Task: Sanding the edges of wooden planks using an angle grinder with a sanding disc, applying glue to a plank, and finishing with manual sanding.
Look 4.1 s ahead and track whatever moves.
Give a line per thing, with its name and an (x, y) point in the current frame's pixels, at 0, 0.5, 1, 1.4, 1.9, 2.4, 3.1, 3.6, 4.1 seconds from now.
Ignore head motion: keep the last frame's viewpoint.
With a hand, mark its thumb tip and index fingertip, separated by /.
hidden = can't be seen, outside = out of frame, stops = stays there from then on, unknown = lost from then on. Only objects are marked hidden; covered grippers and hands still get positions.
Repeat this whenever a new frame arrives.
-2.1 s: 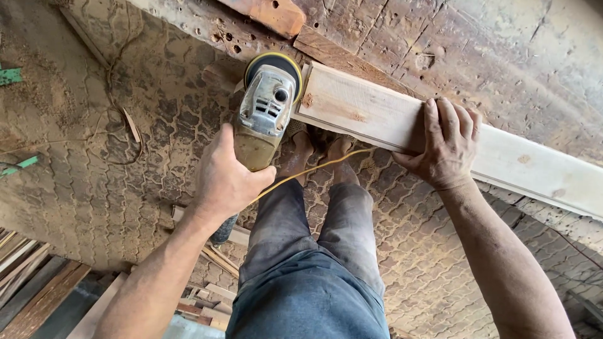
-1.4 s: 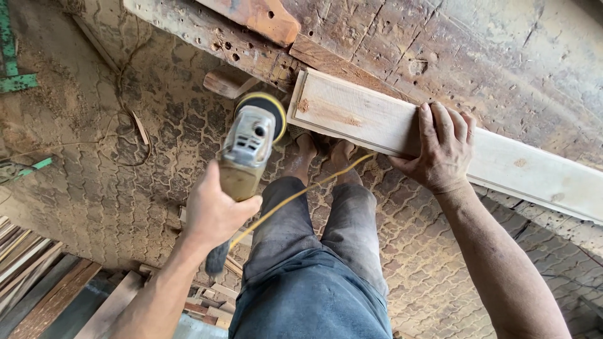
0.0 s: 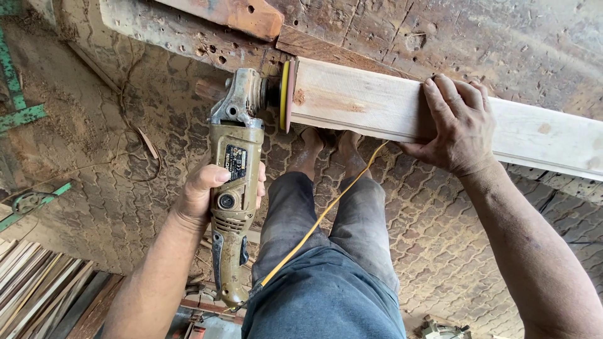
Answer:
angle grinder with yellow sanding disc: (236, 168) (236, 164) (236, 160) (237, 166) (219, 168) (192, 199) (379, 175) (525, 209) (496, 192)
long pale grooved wooden plank: (448, 120) (447, 120) (446, 121) (445, 125) (472, 127) (532, 113) (491, 121) stops
left hand: (225, 177)/(254, 153) (225, 174)/(254, 152) (225, 171)/(255, 148) (229, 178)/(255, 151) (252, 201)/(211, 161) (219, 228)/(194, 196) (345, 212)/(339, 188) (517, 235)/(479, 205) (491, 221)/(450, 193)
right hand: (402, 134)/(425, 78) (403, 132)/(426, 79) (405, 136)/(426, 80) (402, 135)/(427, 83) (395, 136)/(430, 78) (436, 91)/(486, 42) (374, 213)/(374, 177) (517, 216)/(515, 200) (486, 204)/(484, 187)

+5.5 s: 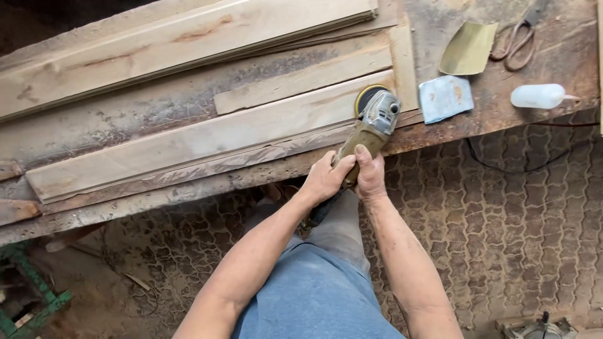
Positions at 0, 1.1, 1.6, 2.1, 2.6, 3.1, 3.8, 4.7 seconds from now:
angle grinder with yellow sanding disc: (364, 143) (317, 164) (328, 155) (343, 139) (299, 146) (290, 147) (372, 131) (325, 155)
left hand: (357, 160)/(345, 164) (310, 178)/(312, 187) (321, 173)/(324, 179) (335, 153)/(333, 163) (295, 161)/(297, 164) (287, 164)/(292, 167) (362, 147)/(354, 157) (314, 171)/(315, 178)
right hand: (358, 147)/(355, 139) (307, 170)/(316, 161) (316, 163)/(325, 155) (329, 141)/(336, 135) (292, 156)/(300, 145) (273, 156)/(282, 143) (355, 137)/(356, 130) (311, 164)/(317, 155)

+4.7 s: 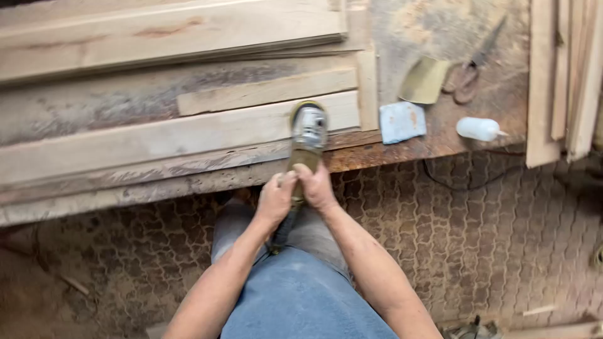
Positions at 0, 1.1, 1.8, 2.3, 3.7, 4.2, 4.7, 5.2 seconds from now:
angle grinder with yellow sanding disc: (304, 158) (225, 179) (240, 182) (290, 170) (311, 187) (317, 185) (330, 178) (350, 172)
left hand: (292, 174)/(293, 180) (213, 198)/(224, 199) (236, 206)/(244, 206) (281, 191)/(286, 195) (309, 202)/(313, 203) (317, 202)/(317, 205) (327, 197)/(327, 202) (344, 190)/(340, 196)
right hand: (290, 166)/(296, 158) (212, 189)/(218, 179) (226, 193)/(237, 180) (275, 179)/(286, 167) (302, 196)/(305, 182) (308, 196)/(309, 183) (318, 186)/(319, 179) (335, 179)/(336, 172)

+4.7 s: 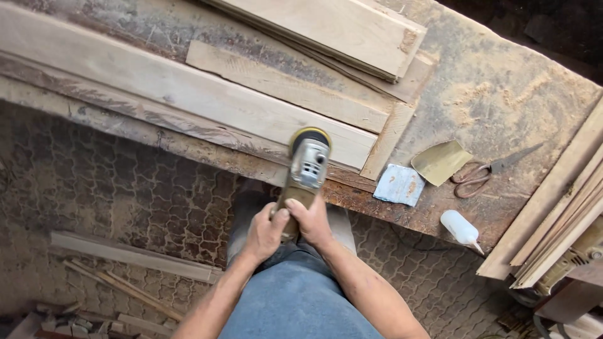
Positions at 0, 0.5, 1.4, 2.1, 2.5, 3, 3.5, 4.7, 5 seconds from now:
angle grinder with yellow sanding disc: (300, 194) (323, 197) (288, 166) (289, 165) (27, 106) (57, 112) (286, 156) outside (128, 135)
left hand: (288, 212)/(286, 212) (308, 214)/(301, 213) (279, 190)/(282, 194) (274, 181)/(265, 188) (15, 129)/(60, 139) (33, 133)/(80, 138) (249, 174)/(250, 182) outside (103, 153)/(122, 158)
right hand: (283, 199)/(288, 190) (304, 201)/(308, 191) (272, 177)/(278, 171) (282, 172)/(283, 165) outside/(23, 101) (14, 118)/(58, 113) (280, 174)/(276, 158) outside (100, 141)/(129, 135)

